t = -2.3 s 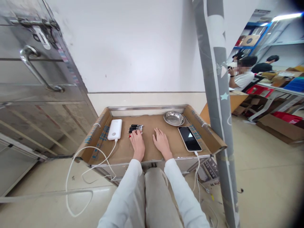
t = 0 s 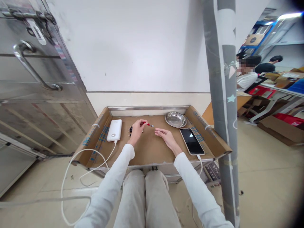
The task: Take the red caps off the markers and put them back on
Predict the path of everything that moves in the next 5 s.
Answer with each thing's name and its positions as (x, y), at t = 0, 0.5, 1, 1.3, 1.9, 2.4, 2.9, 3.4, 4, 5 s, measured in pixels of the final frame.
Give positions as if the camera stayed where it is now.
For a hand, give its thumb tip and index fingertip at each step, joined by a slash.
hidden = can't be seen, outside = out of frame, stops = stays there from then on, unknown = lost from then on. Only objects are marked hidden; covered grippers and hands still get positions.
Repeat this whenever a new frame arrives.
red marker: (149, 125) (153, 129) stops
black marker: (135, 133) (135, 133) (135, 133) (135, 133) (135, 135) (155, 131) (150, 128) (152, 132) stops
left hand: (147, 123)/(148, 123) (153, 135)/(154, 133) (153, 132)/(153, 131) (151, 130)/(150, 130) (136, 137)/(134, 136) (154, 132)/(155, 131) (149, 126)/(149, 123) (150, 134)/(152, 132) (158, 140)/(161, 139) (149, 133)/(150, 134)
right hand: (157, 132)/(155, 129) (158, 137)/(155, 134) (157, 133)/(155, 132) (159, 131)/(156, 131) (158, 132)/(156, 132) (161, 128)/(158, 129) (159, 130)/(158, 129) (164, 127)/(159, 127) (159, 130)/(152, 130) (158, 134)/(156, 134)

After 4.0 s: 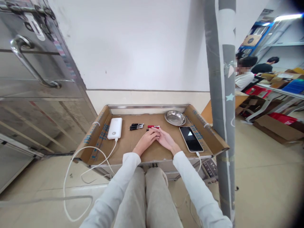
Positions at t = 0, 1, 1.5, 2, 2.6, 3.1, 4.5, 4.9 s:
black marker: (136, 129) (136, 129) (137, 128) (147, 132) (150, 128) (152, 133) (153, 129) (153, 129)
left hand: (158, 138)/(161, 137) (149, 131)/(150, 132) (138, 132)/(136, 127) (144, 133)/(144, 133) (146, 125)/(146, 122) (148, 134)/(149, 133) (144, 130)/(145, 129) (134, 131)/(134, 130)
right hand: (159, 128)/(152, 128) (158, 132)/(156, 132) (157, 133)/(154, 132) (157, 130)/(153, 128) (158, 132)/(156, 131) (161, 132)/(159, 130) (160, 134)/(156, 133) (158, 134)/(155, 133)

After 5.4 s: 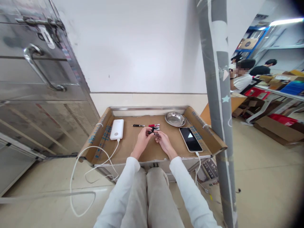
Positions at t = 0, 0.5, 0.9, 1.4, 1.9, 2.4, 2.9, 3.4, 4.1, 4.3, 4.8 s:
black marker: (139, 125) (139, 125) (139, 125) (139, 125) (139, 125) (138, 126) (153, 130) (147, 132) (152, 134) stops
left hand: (152, 134)/(151, 130) (146, 130)/(144, 128) (149, 135)/(151, 134) (153, 138)/(153, 137) (150, 133)/(151, 133) (138, 128)/(138, 127) (154, 132)/(152, 126) (143, 129)/(142, 127) (147, 134)/(150, 134) (149, 139)/(150, 137) (148, 134)/(148, 134)
right hand: (158, 132)/(154, 132) (158, 134)/(157, 132) (155, 137)/(151, 136) (156, 138)/(154, 137) (157, 135)/(156, 135) (159, 133)/(156, 133) (158, 131)/(155, 131) (157, 134)/(155, 131) (152, 139)/(150, 139) (156, 140)/(155, 139) (159, 134)/(158, 131)

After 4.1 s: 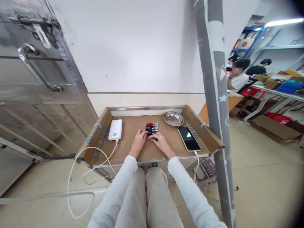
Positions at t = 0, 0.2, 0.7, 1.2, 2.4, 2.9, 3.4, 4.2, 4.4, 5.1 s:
black marker: (151, 134) (152, 134) (151, 134) (151, 134) (152, 135) (151, 133) (151, 133) (147, 130) (138, 128) (136, 128)
left hand: (146, 134)/(148, 134) (148, 139)/(149, 137) (147, 134)/(147, 134) (135, 130)/(135, 128) (148, 137)/(148, 137) (149, 133)/(149, 132) (151, 136)/(153, 133) (148, 132)/(148, 130) (141, 129)/(141, 128) (150, 135)/(150, 135)
right hand: (151, 139)/(148, 139) (155, 140)/(153, 139) (158, 134)/(157, 131) (163, 134)/(161, 129) (155, 137)/(154, 135) (155, 132)/(154, 132) (157, 133)/(154, 133) (155, 136)/(153, 126) (157, 134)/(153, 128) (155, 134)/(154, 135)

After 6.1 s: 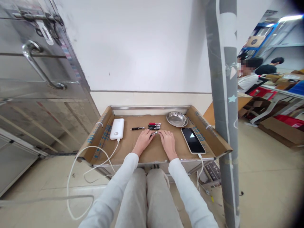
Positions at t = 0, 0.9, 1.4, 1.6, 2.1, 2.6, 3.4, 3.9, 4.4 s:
black marker: (154, 129) (154, 129) (154, 128) (154, 128) (154, 128) (154, 129) (153, 132) (150, 130) (139, 130)
black marker: (152, 134) (139, 129) stops
left hand: (154, 135)/(154, 132) (142, 130)/(143, 127) (150, 132)/(151, 130) (150, 131)/(151, 129) (152, 132)/(154, 132) (153, 132)/(154, 131) (153, 134)/(153, 133) (151, 132)/(152, 130) (141, 132)/(142, 130)
right hand: (160, 134)/(158, 131) (161, 133)/(157, 130) (159, 132)/(158, 131) (159, 131)/(158, 131) (158, 131)/(157, 131) (156, 132)/(155, 132) (158, 132)/(155, 131) (158, 133)/(155, 127) (155, 131)/(152, 126)

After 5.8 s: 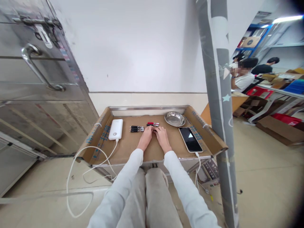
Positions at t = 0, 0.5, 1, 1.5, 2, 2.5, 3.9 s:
red marker: (153, 124) (153, 124) (153, 124) (153, 124) (153, 123) (153, 123) (141, 133)
black marker: (152, 126) (153, 134) (147, 130) (137, 132) stops
left hand: (151, 130)/(154, 128) (156, 134)/(154, 133) (149, 131)/(150, 130) (139, 134)/(140, 131) (150, 131)/(151, 130) (152, 130)/(154, 129) (143, 133)/(143, 132)
right hand: (156, 131)/(154, 130) (162, 130)/(160, 129) (155, 134)/(151, 125) (154, 128)/(151, 124) (159, 128)/(157, 126) (157, 129)/(155, 129) (156, 137)/(155, 128)

